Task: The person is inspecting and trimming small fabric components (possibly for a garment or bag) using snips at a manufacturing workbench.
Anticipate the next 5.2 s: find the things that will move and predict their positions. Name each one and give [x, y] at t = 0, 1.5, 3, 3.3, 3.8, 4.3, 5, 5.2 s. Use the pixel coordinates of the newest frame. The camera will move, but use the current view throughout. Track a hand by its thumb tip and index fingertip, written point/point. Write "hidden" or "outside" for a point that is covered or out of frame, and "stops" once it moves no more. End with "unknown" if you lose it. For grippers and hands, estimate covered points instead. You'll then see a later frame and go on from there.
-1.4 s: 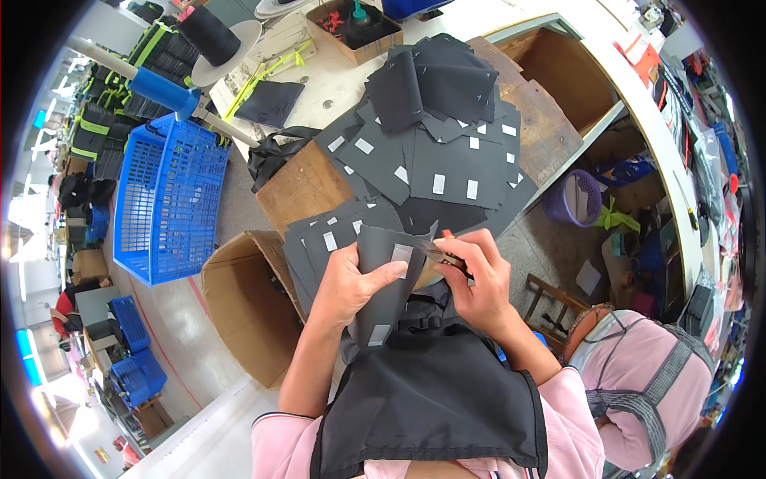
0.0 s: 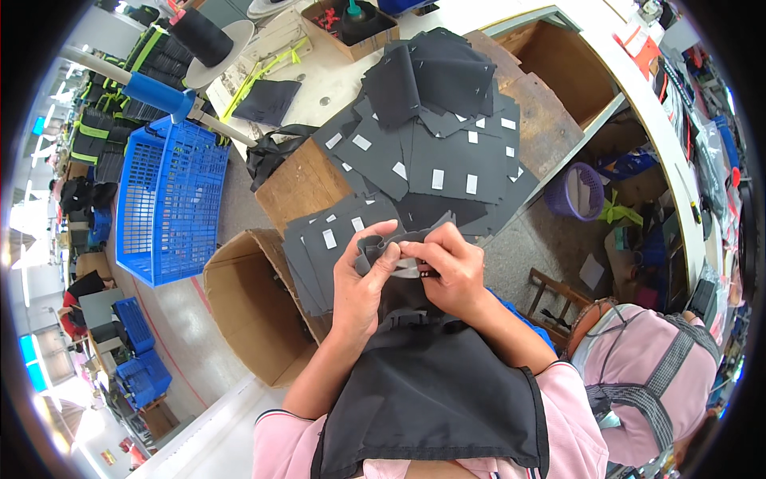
metal thread snips with orange cord: [426, 268] [432, 258] [456, 187] [455, 218] [458, 235] [449, 264] [451, 265] [446, 271]
dark gray fabric panel with white patches: [401, 263] [406, 262] [326, 255] stops
dark gray fabric panel with white patches: [456, 165] [456, 165] [460, 152] [454, 197] [440, 275] [420, 286] stops
left hand: [398, 246]/[393, 228] [397, 245]/[383, 223] [366, 239]/[340, 208] [422, 225]/[419, 212] [428, 249]/[423, 253] [415, 247]/[420, 255] stops
right hand: [419, 258]/[406, 244] [430, 261]/[435, 244] [459, 192]/[465, 184] [443, 214]/[416, 214] [447, 245]/[449, 238] [449, 271]/[451, 251] [452, 277]/[456, 258] [451, 280]/[452, 263]

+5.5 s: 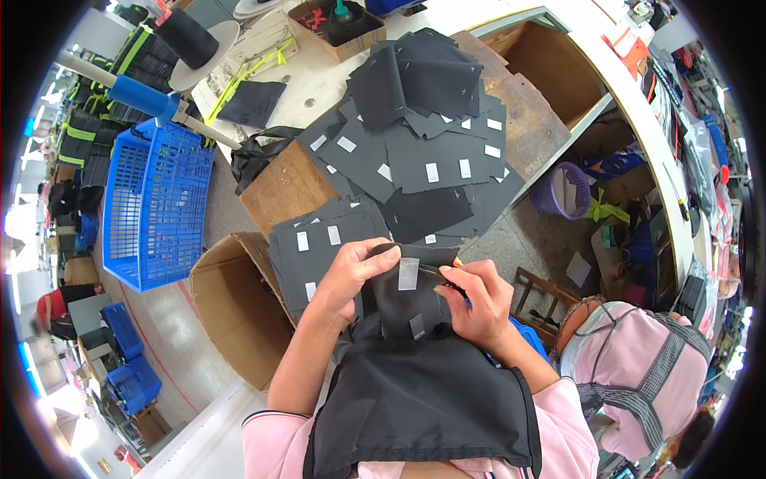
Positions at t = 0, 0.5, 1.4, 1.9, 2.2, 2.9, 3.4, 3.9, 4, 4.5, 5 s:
metal thread snips with orange cord: [444, 281] [434, 275] [443, 275] [437, 268] [443, 260] [452, 268] [447, 267] [438, 269] [444, 254] [447, 240] [455, 215]
dark gray fabric panel with white patches: [405, 293] [406, 295] [401, 293] [402, 295] [407, 292] [381, 289] [379, 297] [376, 298] [375, 297] [372, 282] [361, 266]
left hand: [399, 251]/[402, 261] [402, 257]/[402, 267] [398, 245]/[396, 254] [403, 248]/[401, 259] [403, 245]/[407, 256] [377, 246]/[385, 258] [385, 254]/[387, 267] [392, 254]/[392, 264] [389, 251]/[390, 261] [367, 236]/[371, 239] [270, 268]/[318, 241]
right hand: [440, 285]/[446, 268] [436, 282]/[441, 266] [433, 279]/[446, 262] [433, 274]/[438, 258] [439, 267]/[444, 249] [436, 270]/[443, 245] [442, 273]/[442, 253] [435, 275]/[432, 259] [442, 259]/[443, 243] [444, 251]/[450, 233] [431, 225]/[436, 232]

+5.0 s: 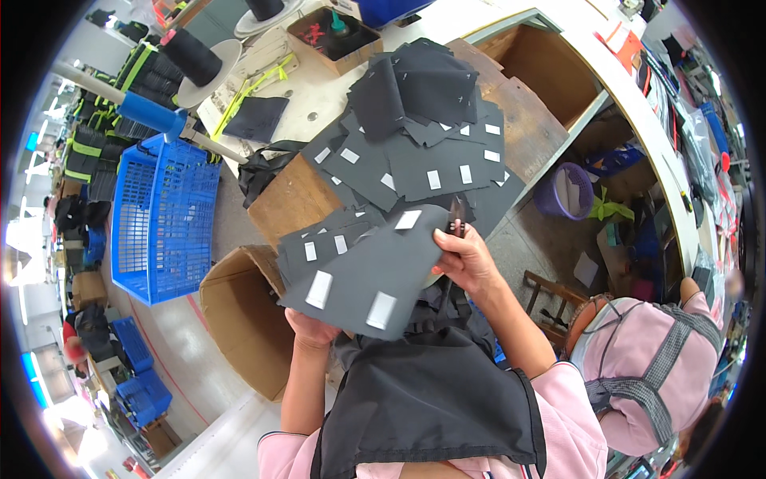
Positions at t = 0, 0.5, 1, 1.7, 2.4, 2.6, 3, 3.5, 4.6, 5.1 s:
metal thread snips with orange cord: [457, 220] [462, 227] [425, 265] [449, 241] [430, 241] [422, 266] [440, 241] [377, 264] [445, 181] [462, 237]
dark gray fabric panel with white patches: [369, 273] [394, 272] [379, 270] [381, 278] [368, 296] [364, 295] [337, 290] [351, 300] [321, 265] [321, 265]
dark gray fabric panel with white patches: [442, 164] [442, 164] [442, 164] [442, 164] [442, 164] [442, 164] [442, 164] [442, 164] [438, 156] [424, 248]
left hand: [280, 277]/[326, 251] [370, 232]/[372, 232] [376, 244]/[382, 241] [376, 248]/[381, 249] [361, 252]/[369, 255] [364, 253]/[370, 255] [329, 256]/[333, 250] [345, 258]/[350, 256] [356, 244]/[320, 213] [399, 248]/[409, 233]
right hand: [434, 231]/[440, 237] [446, 240]/[442, 223] [425, 270]/[425, 249] [447, 252]/[431, 229] [418, 254]/[423, 232] [418, 269]/[420, 246] [434, 249]/[434, 230] [381, 270]/[378, 251] [450, 185]/[455, 181] [440, 224]/[435, 202]

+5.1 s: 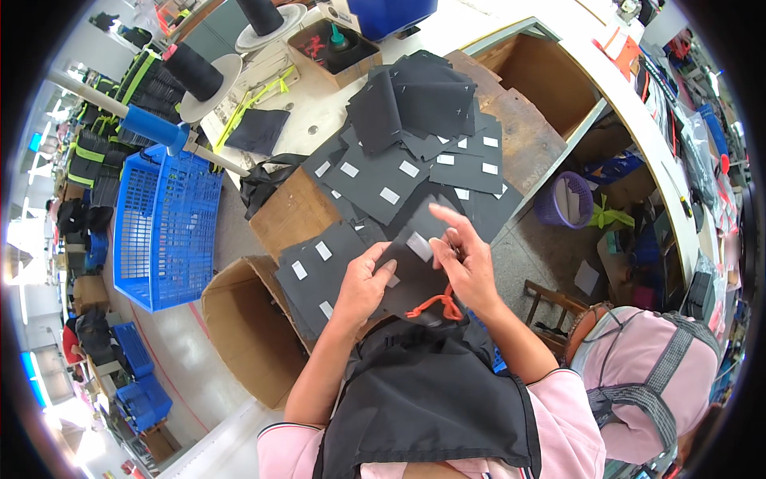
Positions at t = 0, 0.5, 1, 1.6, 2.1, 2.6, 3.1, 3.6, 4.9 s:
metal thread snips with orange cord: [456, 250] [433, 277] [433, 273] [455, 279] [443, 279] [437, 291] [436, 292] [438, 277] [418, 281]
dark gray fabric panel with white patches: [419, 261] [401, 303] [401, 306] [398, 310] [391, 313] [386, 328] [385, 327] [384, 324] [374, 316]
left hand: [396, 261]/[405, 247] [398, 261]/[404, 273] [404, 263]/[408, 274] [411, 265]/[418, 279] [408, 265]/[413, 278] [414, 283]/[412, 293] [411, 283]/[410, 295] [415, 281]/[416, 278] [395, 286]/[395, 280]
right hand: [435, 238]/[430, 216] [434, 289]/[437, 267] [442, 285]/[443, 267] [433, 273]/[430, 266] [442, 287]/[447, 265] [452, 294]/[444, 278] [455, 297]/[447, 281] [435, 289]/[432, 266] [431, 287]/[426, 272]

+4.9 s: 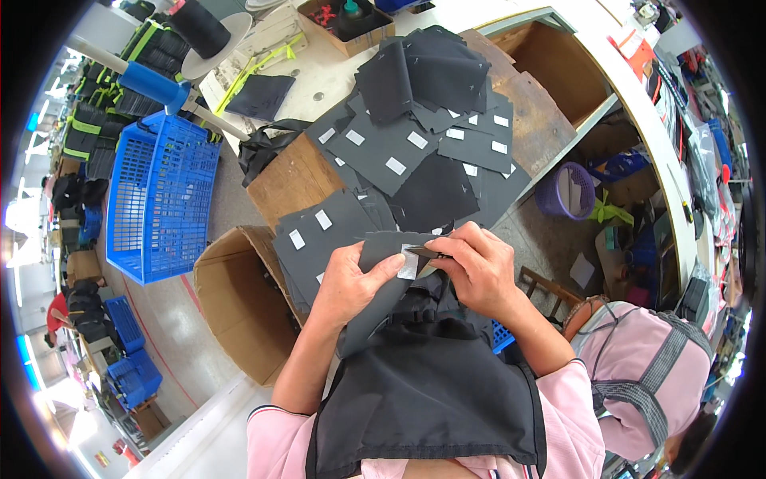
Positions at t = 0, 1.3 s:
metal thread snips with orange cord: [426, 253] [437, 205]
dark gray fabric panel with white patches: [378, 287] [368, 236]
left hand: [402, 256]/[401, 251] [322, 205]/[350, 189]
right hand: [438, 261]/[436, 243] [433, 214]/[432, 193]

